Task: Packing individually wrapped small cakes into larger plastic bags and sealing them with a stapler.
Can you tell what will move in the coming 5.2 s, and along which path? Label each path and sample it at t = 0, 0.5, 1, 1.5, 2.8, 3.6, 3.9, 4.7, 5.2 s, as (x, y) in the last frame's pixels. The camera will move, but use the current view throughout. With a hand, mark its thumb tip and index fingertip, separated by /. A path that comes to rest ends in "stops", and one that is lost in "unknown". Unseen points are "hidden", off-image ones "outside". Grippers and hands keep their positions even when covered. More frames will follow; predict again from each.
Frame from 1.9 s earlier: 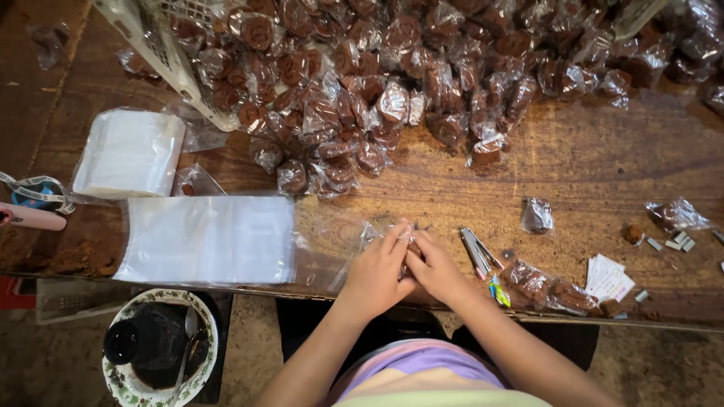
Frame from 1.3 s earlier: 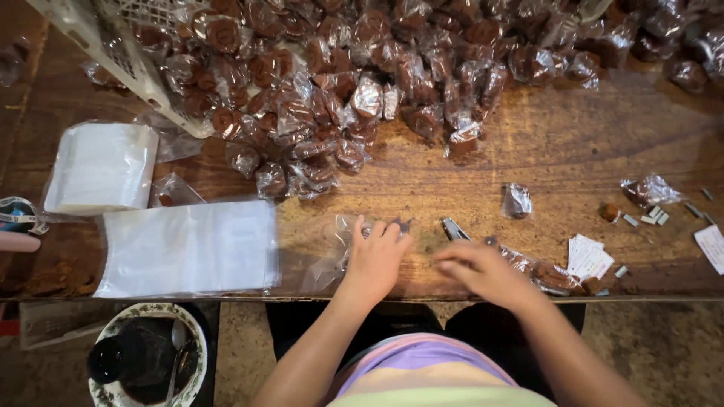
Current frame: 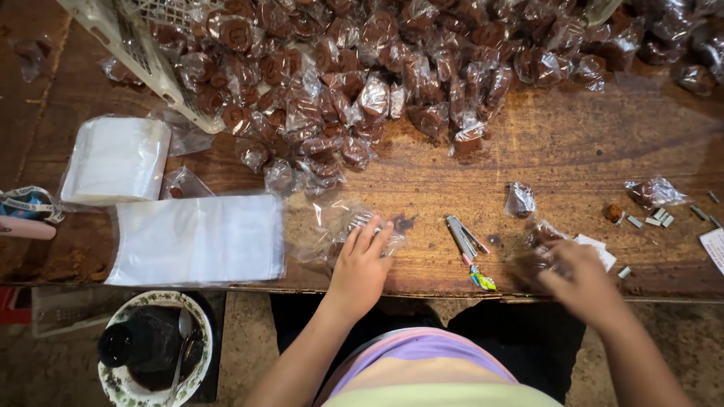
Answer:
clear plastic bag: (339, 232) (344, 241) (346, 243) (362, 247) (374, 256) (381, 251) (383, 247) (383, 244) (390, 251)
pair of wrapped chocolate cakes: (540, 249) (527, 247) (403, 267) (363, 238) hidden hidden hidden hidden hidden
left hand: (383, 264)/(385, 271) (374, 273)/(395, 249) (382, 284)/(403, 242) (438, 323)/(461, 277) (375, 235)/(371, 203) (375, 231)/(369, 199) (377, 232)/(369, 199) (377, 227)/(368, 194) (386, 234)/(369, 195)
right hand: (543, 273)/(542, 260) (525, 263)/(532, 222) (396, 244)/(388, 234) (364, 243)/(357, 219) (365, 268)/(372, 256) (368, 263)/(375, 234) (365, 249)/(374, 232) (371, 258)/(375, 249) (442, 298)/(437, 304)

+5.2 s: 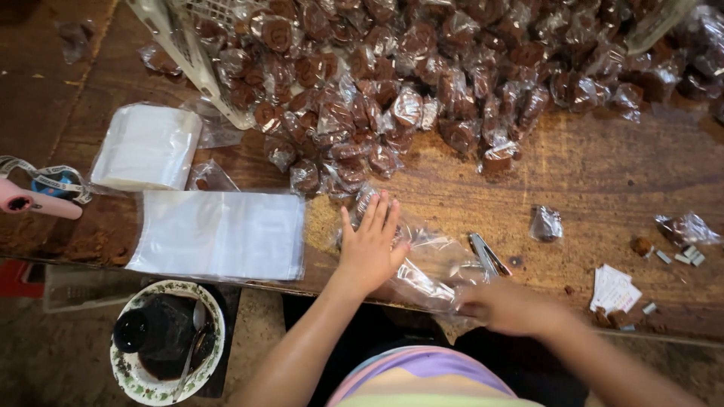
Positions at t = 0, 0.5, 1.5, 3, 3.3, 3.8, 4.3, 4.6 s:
clear plastic bag: (413, 258) (408, 250) (405, 249) (396, 230) (406, 237) (413, 247) (413, 243) (414, 241)
wrapped chocolate cake: (459, 135) (449, 132) hidden (440, 153) (440, 153) (437, 150) hidden hidden
handful of wrapped chocolate cakes: hidden (514, 102) (497, 85) (408, 233) (401, 254) hidden hidden hidden
left hand: (410, 241)/(395, 200) (401, 247)/(394, 198) (403, 247)/(395, 197) (431, 276)/(431, 279) (412, 250)/(381, 192) (413, 251)/(378, 202) stops
right hand: (463, 311)/(457, 317) (455, 150)/(456, 133) (496, 95)/(501, 84) (404, 241)/(397, 227) (409, 263)/(411, 261) (449, 149)/(457, 163) (435, 136)/(429, 114) (451, 118)/(453, 97)

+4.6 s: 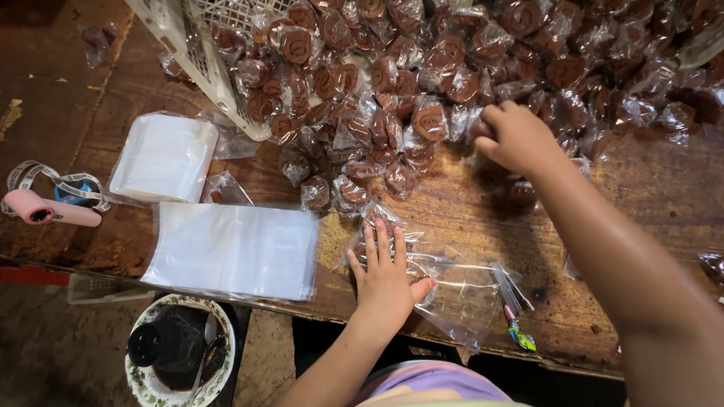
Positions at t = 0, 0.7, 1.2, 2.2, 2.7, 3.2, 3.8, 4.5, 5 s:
clear plastic bag: (432, 277) (409, 265) (411, 261) (420, 265) (418, 265) (421, 270) (418, 268) (423, 274) (409, 265)
white paper label: (653, 337) (653, 337) (653, 337) (653, 337) (653, 337) (667, 340) (683, 345) (526, 309) (419, 273)
wrapped chocolate cake: (480, 130) (536, 273) (451, 265) (424, 247) (424, 250) (419, 248) (416, 247) hidden hidden
left hand: (431, 285)/(397, 233) (476, 327)/(477, 309) (461, 316)/(483, 280) (425, 317)/(440, 259) (439, 306)/(449, 262) (451, 302)/(444, 252) (449, 301)/(444, 251) (464, 296)/(446, 272) (491, 315)/(484, 317)
right hand: (479, 148)/(482, 125) (546, 270)/(522, 249) (455, 273)/(456, 255) (444, 287)/(442, 262) (449, 316)/(427, 313) (602, 326)/(614, 319) (665, 354)/(692, 326) (553, 312)/(554, 304) (459, 291)/(452, 275)

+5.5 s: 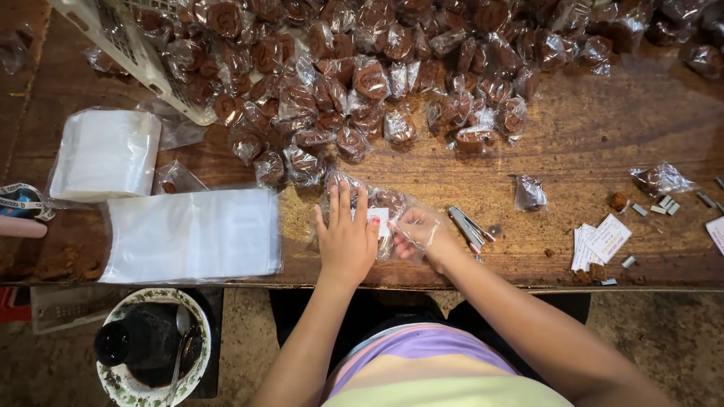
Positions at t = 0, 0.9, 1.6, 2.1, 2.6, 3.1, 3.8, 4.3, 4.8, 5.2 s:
clear plastic bag: (376, 220) (373, 212) (489, 257) (424, 275) (417, 264) (437, 248) (424, 255) (420, 260) (437, 252) (434, 256)
metal stapler with colorful tag: (469, 228) (469, 228) (469, 228) (469, 228) (469, 228) (470, 222) (470, 215) (455, 270) (487, 241) (463, 256)
white paper label: (378, 222) hidden hidden (440, 296) hidden hidden (423, 249) (426, 255) (430, 262) (416, 252)
left hand: (375, 219)/(363, 187) (386, 221)/(344, 142) (460, 293)/(478, 276) (427, 260)/(445, 253) (413, 231)/(424, 207) (424, 266)/(441, 224) (414, 278)/(414, 233) (420, 264)/(418, 240) (426, 274)/(420, 268) (433, 274)/(429, 273)
right hand: (391, 227)/(398, 228) (401, 244)/(366, 236) (595, 136)/(593, 169) (442, 266)/(435, 265) (423, 273)/(428, 287) (441, 239)/(437, 209) (460, 225)/(472, 219) (439, 267)/(438, 268) (461, 217)/(459, 247) (434, 247)/(446, 267)

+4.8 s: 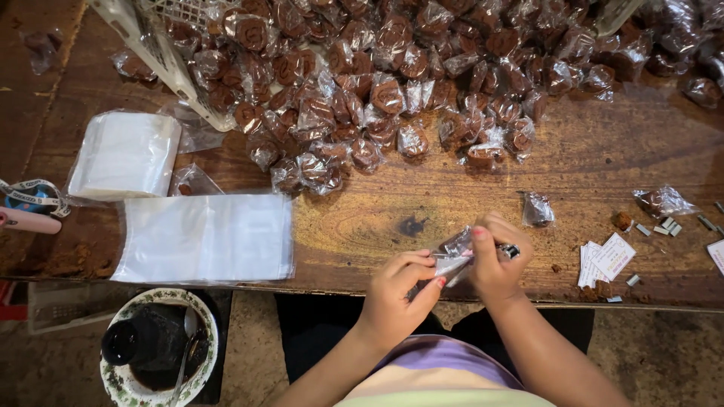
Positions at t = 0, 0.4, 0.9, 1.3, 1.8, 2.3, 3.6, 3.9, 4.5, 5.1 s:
clear plastic bag: (451, 259) (448, 262) (410, 256) (616, 157) hidden hidden hidden hidden hidden hidden
clear plastic bag: hidden hidden hidden hidden (201, 238) (204, 236) (333, 219) (358, 218) (343, 224) (347, 223)
metal stapler with colorful tag: (501, 249) (479, 262) (475, 243) (514, 258) stops
white paper label: (451, 263) (436, 255) (421, 247) (631, 152) hidden hidden hidden hidden hidden hidden
bunch of wrapped chocolate cakes: (334, 162) (334, 162) (334, 162) (334, 162) (315, 147) (411, 129) (595, 164) stops
wrapped chocolate cake: hidden hidden hidden hidden hidden hidden (441, 195) (420, 235) (396, 235) (390, 236)
pair of wrapped chocolate cakes: hidden hidden hidden hidden hidden hidden (508, 202) (508, 202) (495, 212) (451, 208)
left hand: (440, 279)/(434, 273) (446, 280)/(443, 279) (366, 240)/(370, 245) (290, 229)/(295, 225) (252, 247)/(258, 242) (256, 247)/(262, 242) (390, 252)/(393, 222) (405, 261)/(408, 212) (411, 256)/(420, 216) (414, 258)/(418, 221)
right hand: (477, 224)/(472, 254) (452, 251)/(460, 273) (460, 239)/(463, 218) (526, 191)/(518, 151) (290, 192)/(272, 178) (328, 154)/(335, 128) (432, 203)/(438, 174) (415, 224)/(406, 227) (472, 236)/(492, 188) (439, 235)/(455, 224)

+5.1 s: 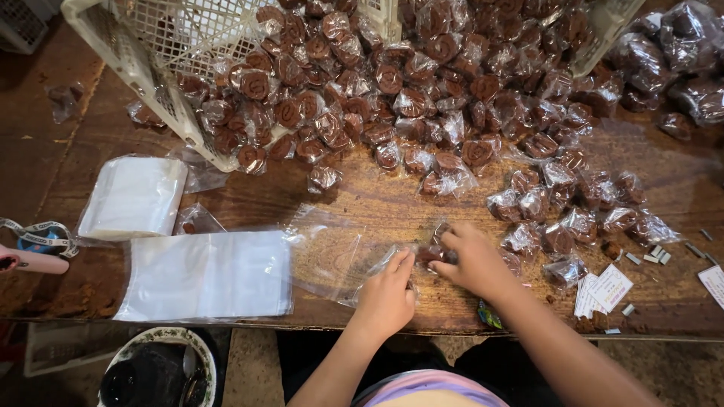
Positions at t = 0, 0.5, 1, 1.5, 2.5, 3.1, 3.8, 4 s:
clear plastic bag: (343, 258) (342, 257) (341, 260) (349, 269) (356, 266) (365, 268) (402, 279) (406, 279)
pair of wrapped chocolate cakes: (437, 245) (427, 247) (443, 272) (421, 274) (383, 259) (381, 264) (385, 245) (387, 244)
pair of wrapped chocolate cakes: (517, 249) (517, 249) (517, 249) (517, 249) (501, 240) (423, 301) (401, 275) (393, 287)
left hand: (408, 292)/(412, 254) (405, 293)/(410, 257) (416, 293)/(414, 267) (422, 300)/(414, 235) (409, 302)/(418, 278) (399, 317)/(422, 271) (349, 295)/(381, 234) (357, 282)/(373, 243)
right hand: (433, 268)/(448, 256) (421, 275)/(429, 264) (449, 274)/(442, 283) (410, 273)/(403, 254) (492, 240)/(500, 221) (416, 301)/(404, 269) (400, 273)/(392, 272) (399, 286)/(384, 269)

